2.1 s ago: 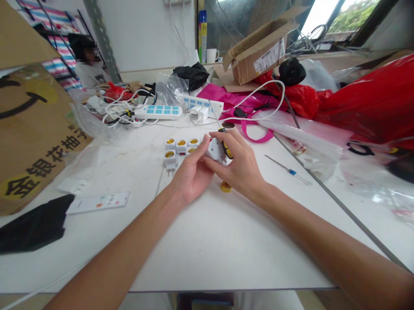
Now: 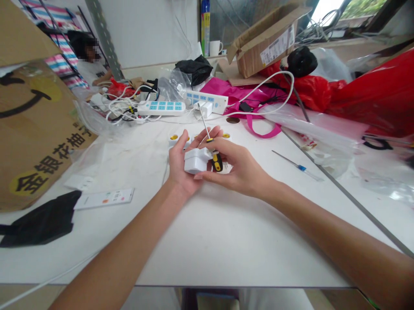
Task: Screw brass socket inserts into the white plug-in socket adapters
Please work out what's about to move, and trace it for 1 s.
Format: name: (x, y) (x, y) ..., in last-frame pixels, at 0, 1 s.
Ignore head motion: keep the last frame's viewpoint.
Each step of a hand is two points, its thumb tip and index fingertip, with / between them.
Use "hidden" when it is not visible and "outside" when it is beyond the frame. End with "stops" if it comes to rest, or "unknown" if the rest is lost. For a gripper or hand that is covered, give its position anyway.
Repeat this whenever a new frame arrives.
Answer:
white socket adapter with red switch: (197, 161) (210, 141)
black and yellow screwdriver: (212, 146) (229, 130)
left hand: (188, 129)/(208, 127) (199, 130)/(219, 131)
right hand: (197, 177)/(199, 153) (217, 150)/(208, 139)

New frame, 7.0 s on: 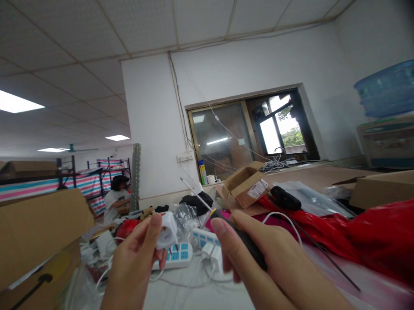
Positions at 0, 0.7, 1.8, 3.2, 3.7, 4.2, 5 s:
white socket adapter with red switch: (166, 232) (189, 230) hidden hidden (184, 240) (172, 254) (177, 264)
black and yellow screwdriver: (217, 215) (236, 236) hidden hidden hidden (204, 283) (204, 298)
left hand: (164, 216)/(169, 224) (197, 233)/(180, 202) unknown
right hand: (214, 226)/(220, 254) (205, 241)/(193, 216) unknown

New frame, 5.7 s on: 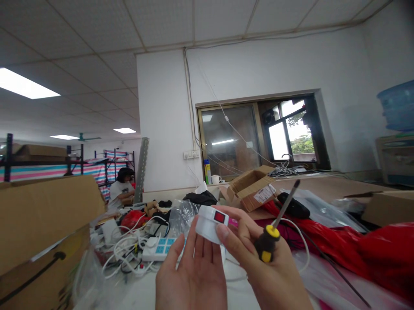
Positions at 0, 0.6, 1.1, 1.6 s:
white socket adapter with red switch: (212, 225) (205, 231) (211, 228) (207, 223)
black and yellow screwdriver: (271, 233) (255, 216) (253, 222) (253, 222)
left hand: (187, 235)/(195, 220) (196, 221)/(204, 219) (202, 225)/(204, 222) (195, 217)/(200, 218)
right hand: (217, 226)/(244, 258) (219, 215)/(216, 244) (217, 219)/(220, 232) (219, 217)/(216, 222)

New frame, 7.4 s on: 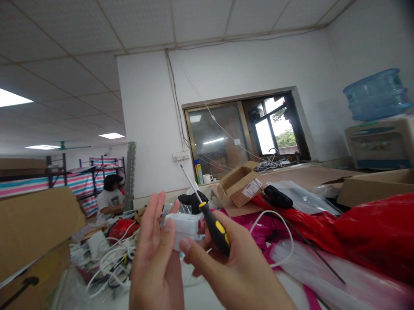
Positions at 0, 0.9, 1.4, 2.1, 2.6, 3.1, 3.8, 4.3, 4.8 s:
white socket adapter with red switch: (184, 231) (184, 248) (194, 254) (190, 261) (191, 266) (209, 264) (202, 246) (194, 227) (183, 233)
black and yellow screwdriver: (204, 208) (208, 212) (210, 213) (206, 219) (206, 217) (214, 218) (219, 201) (227, 247) (218, 247)
left hand: (171, 214)/(156, 196) (175, 242)/(181, 223) (176, 239)/(191, 232) (180, 244)/(184, 242) (181, 243)/(183, 241) (184, 251)/(191, 233) (196, 246)/(202, 237) (189, 234)/(193, 216) (180, 245)/(186, 221)
right hand: (183, 238)/(193, 237) (188, 241)/(201, 251) (193, 231)/(202, 248) (195, 253)/(194, 245) (193, 267)/(197, 246) (200, 234)/(211, 262) (203, 257)/(209, 230) (215, 241)/(212, 246) (201, 247)/(200, 252)

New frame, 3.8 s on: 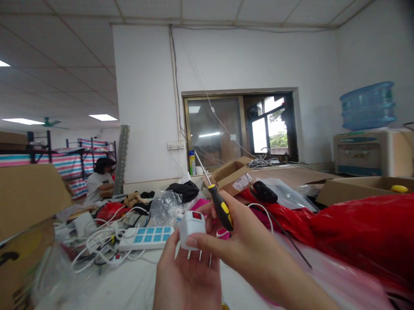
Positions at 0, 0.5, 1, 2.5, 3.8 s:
white socket adapter with red switch: (192, 230) (186, 212) (174, 217) (191, 207) (183, 241)
black and yellow screwdriver: (213, 189) (219, 231) (209, 230) (234, 175) (202, 200)
left hand: (185, 230)/(192, 222) (180, 218)/(185, 202) (170, 228)/(177, 206) (177, 211)/(182, 203) (171, 209)/(179, 203)
right hand: (193, 239)/(201, 215) (207, 225)/(204, 229) (192, 230)/(192, 235) (197, 219)/(207, 201) (181, 267)/(183, 212)

